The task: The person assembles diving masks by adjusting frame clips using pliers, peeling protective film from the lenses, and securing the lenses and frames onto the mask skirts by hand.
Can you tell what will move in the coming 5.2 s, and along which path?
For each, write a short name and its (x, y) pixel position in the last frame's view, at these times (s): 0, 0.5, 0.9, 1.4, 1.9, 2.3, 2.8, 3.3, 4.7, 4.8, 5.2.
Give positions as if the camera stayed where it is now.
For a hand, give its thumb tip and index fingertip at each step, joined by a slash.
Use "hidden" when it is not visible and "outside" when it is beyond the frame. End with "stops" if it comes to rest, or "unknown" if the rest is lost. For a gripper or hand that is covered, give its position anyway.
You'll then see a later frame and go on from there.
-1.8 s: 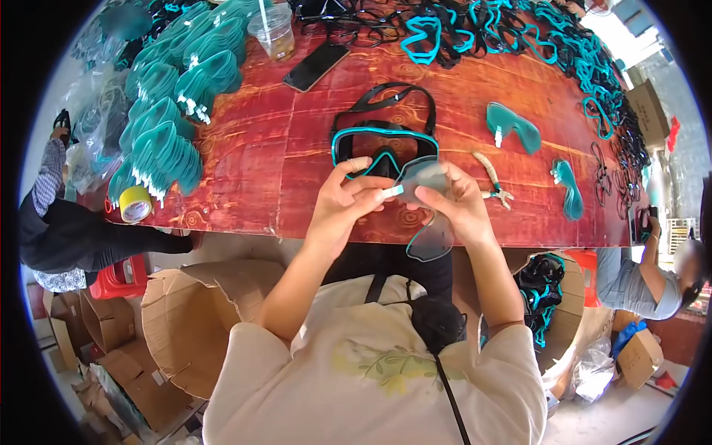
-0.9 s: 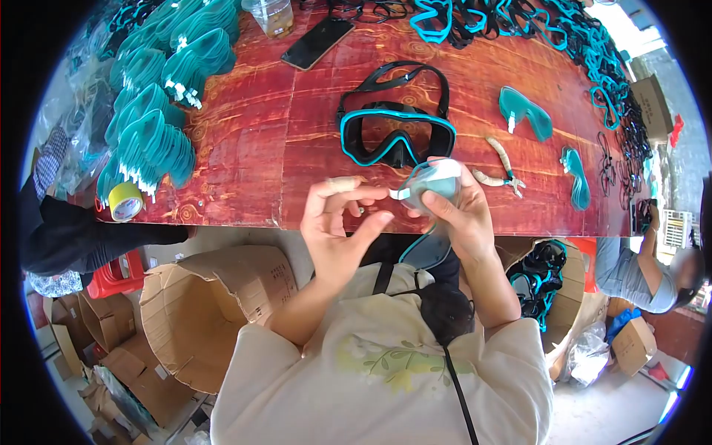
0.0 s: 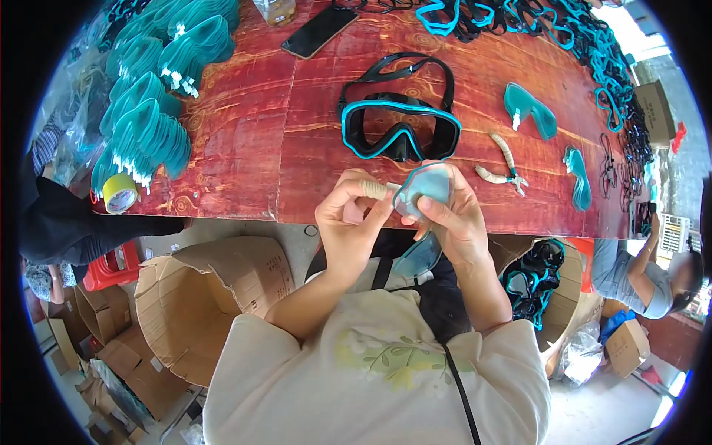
tinted mask lens: (424, 220) (415, 221) (414, 217) (423, 180) (412, 184) (412, 187) (400, 187) (400, 186) (375, 131) stops
left hand: (393, 197)/(382, 191) (397, 203)/(395, 178) (390, 202)/(397, 182) (372, 182)/(365, 173) (347, 188)/(352, 168) (373, 191)/(360, 166) (360, 186)/(356, 165) (364, 196)/(363, 165) (352, 149)/(342, 142) (354, 149)/(342, 142) (354, 148)/(337, 131)
right hand: (420, 200)/(417, 164) (407, 204)/(405, 170) (407, 203)/(404, 171) (400, 178)/(389, 150) (396, 179)/(387, 148) (391, 186)/(384, 154) (381, 185)/(375, 153) (386, 187)/(378, 161) (369, 146)/(357, 124) (372, 146)/(362, 123) (381, 148)/(362, 110)

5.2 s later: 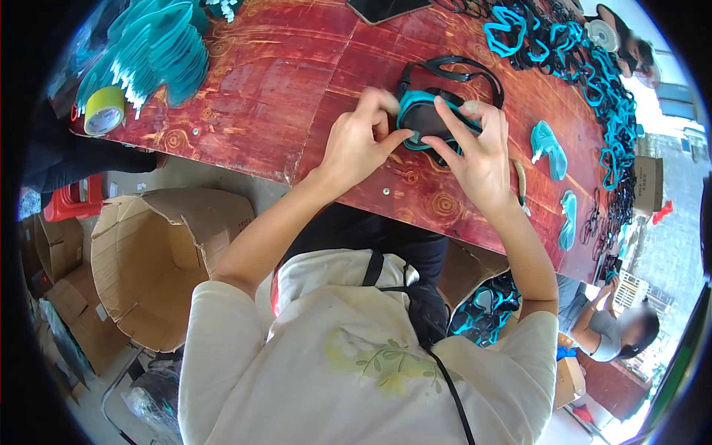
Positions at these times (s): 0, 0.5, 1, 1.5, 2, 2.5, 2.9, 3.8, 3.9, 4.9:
tinted mask lens: (436, 126) (440, 121) (457, 134) (456, 132) (459, 130) (458, 128) (462, 124) (469, 134) (468, 134) (522, 131)
black and teal diving mask: (443, 125) (441, 121) (451, 132) (449, 131) (450, 129) (447, 127) (451, 123) (458, 132) (458, 132) (503, 133)
left hand: (404, 133)/(395, 110) (424, 123)/(431, 81) (441, 120)/(443, 98) (433, 117)/(434, 98) (433, 116)/(432, 99) (430, 111)/(428, 94) (449, 104)/(437, 89) (460, 132)/(443, 95) (462, 134)/(446, 97) (513, 112)/(479, 103)
right hand: (435, 143)/(441, 102) (431, 135)/(445, 94) (463, 147)/(464, 129) (465, 150)/(459, 123) (477, 146)/(472, 104) (489, 133)/(493, 123) (493, 126)/(494, 117) (472, 151)/(474, 135) (472, 151)/(472, 135) (542, 158)/(527, 122)

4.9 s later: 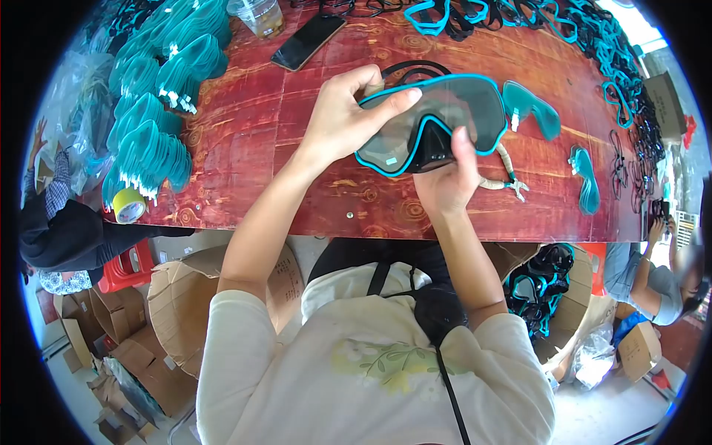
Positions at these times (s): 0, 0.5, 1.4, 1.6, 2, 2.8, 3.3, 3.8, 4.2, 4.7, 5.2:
tinted mask lens: (432, 111) (421, 129) (390, 129) (389, 130) (387, 137) (414, 136) (402, 96) (389, 136) stops
black and teal diving mask: (432, 119) (421, 135) (389, 134) (389, 136) (388, 141) (414, 141) (403, 102) (388, 139) stops
left hand: (411, 98)/(367, 109) (402, 121)/(361, 124) (370, 124)/(338, 125) (372, 125)/(339, 123) (355, 146)/(331, 119) (376, 140)/(357, 111) (361, 97)/(346, 79) (350, 140)/(336, 109) (350, 147)/(328, 113) (312, 143)/(307, 124) (314, 144)/(309, 126)
right hand: (467, 128)/(444, 96) (452, 126)/(442, 111) (431, 140)/(438, 116) (430, 142)/(440, 124) (439, 151)/(444, 131) (458, 166)/(471, 150) (448, 124)/(460, 108) (451, 161)/(448, 141) (545, 123)/(550, 107) (441, 29)/(445, 9) (376, 20)/(379, 17)

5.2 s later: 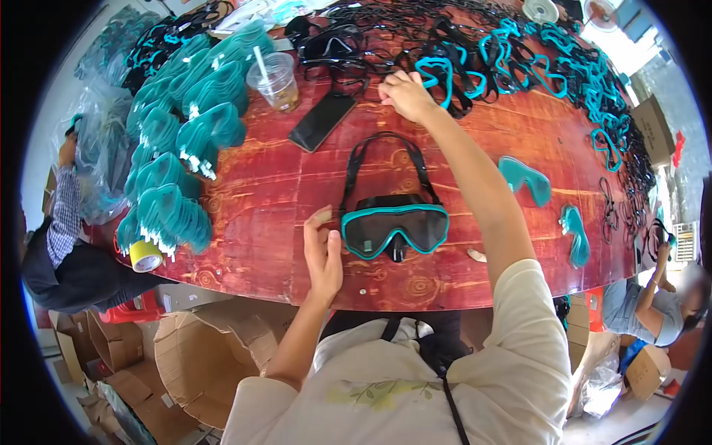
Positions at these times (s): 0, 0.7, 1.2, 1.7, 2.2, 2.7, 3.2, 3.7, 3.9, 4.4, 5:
tinted mask lens: (395, 226) (395, 226) (395, 226) (391, 226) (391, 228) (380, 231) (385, 231) (413, 239) (412, 235) (410, 242) (399, 240)
black and teal diving mask: (395, 226) (395, 226) (395, 226) (390, 223) (391, 224) (381, 228) (386, 227) (414, 234) (411, 233) (410, 236) (399, 233)
black retaining frame: hidden (404, 174) (402, 273) (389, 232) (390, 231) (385, 236) (389, 236) (415, 246) (413, 242) (413, 249) (401, 244)
pliers with wrapped handles: (478, 255) (478, 255) (478, 255) (478, 255) (478, 255) (478, 255) (478, 255) (478, 255) (497, 254) (464, 234) (424, 221)
left hand: (333, 232)/(328, 214) (300, 174)/(358, 153) (359, 272)/(361, 252) (380, 232)/(364, 209) (380, 234)/(366, 215) (384, 238)/(370, 216) (389, 236)/(370, 208) (386, 233)/(385, 216) (377, 230)/(376, 213) (394, 231)/(392, 224) (388, 227)/(386, 220)
right hand: (384, 101)/(387, 98) (452, 256)/(454, 261) (417, 266)/(421, 246) (399, 222)/(405, 212) (401, 225)/(401, 208) (398, 234)/(397, 215) (404, 228)/(404, 215) (423, 250)/(436, 210) (463, 259)/(492, 221) (552, 251)/(515, 169) (477, 237)/(450, 148)

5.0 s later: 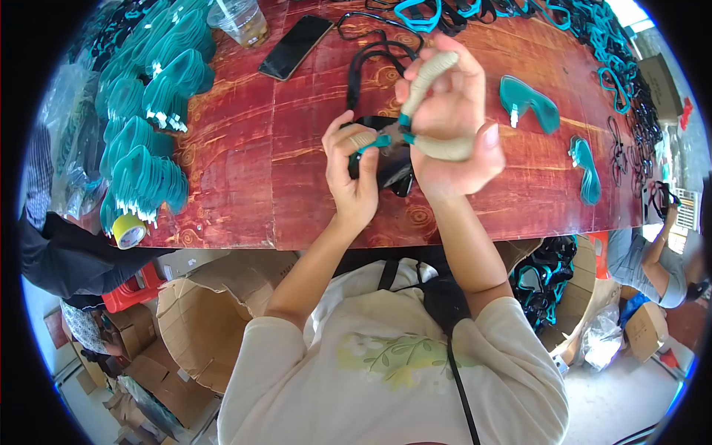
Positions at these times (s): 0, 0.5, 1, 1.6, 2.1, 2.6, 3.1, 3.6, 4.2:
tinted mask lens: (389, 161) (403, 150) (430, 156) (429, 159) (431, 162) (429, 158) (418, 155) (391, 158) (386, 165)
black and teal diving mask: (389, 154) (403, 146) (422, 147) (411, 149) (403, 148) (403, 148) (408, 150) (395, 142) (386, 150)
black retaining frame: (392, 165) (400, 154) (426, 160) (427, 165) (431, 167) (429, 163) (416, 160) (390, 163) (387, 169)
pliers with wrapped handles: (417, 125) (470, 136) (459, 136) (479, 130) (459, 127) (478, 134) (517, 180) (517, 173) (517, 173)
left hand: (374, 145)/(371, 136) (349, 136)/(349, 124) (427, 134)/(429, 113) (426, 139)/(429, 131) (426, 139)/(428, 130) (424, 140)/(424, 121) (430, 157)/(434, 125) (368, 142)/(335, 110) (363, 135)/(354, 116)
right hand: (493, 136)/(443, 38) (449, 141)/(447, 126) (445, 145)/(450, 136) (539, 113)/(528, 75) (488, 110)/(499, 64) (535, 135)/(540, 82) (483, 162)/(526, 132) (421, 166)/(445, 136) (428, 154)/(436, 135)

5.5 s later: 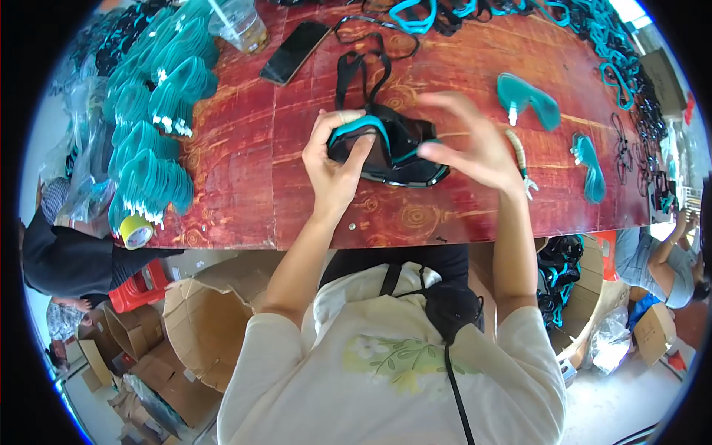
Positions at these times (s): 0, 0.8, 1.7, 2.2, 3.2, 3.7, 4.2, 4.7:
tinted mask lens: (386, 165) (378, 221) (368, 268) (392, 279) (372, 314) (391, 293) (397, 301) hidden
black and teal diving mask: (388, 147) (379, 202) (371, 259) (398, 267) (380, 288) (398, 281) (407, 280) (396, 296)
black retaining frame: (386, 169) (378, 226) (368, 273) (392, 283) (375, 309) (392, 286) (401, 293) (391, 338)
left hand: (369, 136)/(360, 120) (381, 185)/(317, 147) (389, 257)/(339, 207) (423, 268)/(386, 229) (404, 303)/(377, 287) (405, 284)/(389, 262) (414, 286)/(401, 276) (409, 331)/(387, 319)
right hand: (420, 153)/(426, 99) (387, 241)/(376, 164) (375, 293)/(382, 225) (472, 250)/(413, 225) (411, 314)/(408, 285) (413, 287)/(419, 267) (422, 288)/(433, 271) (415, 310)/(421, 308)

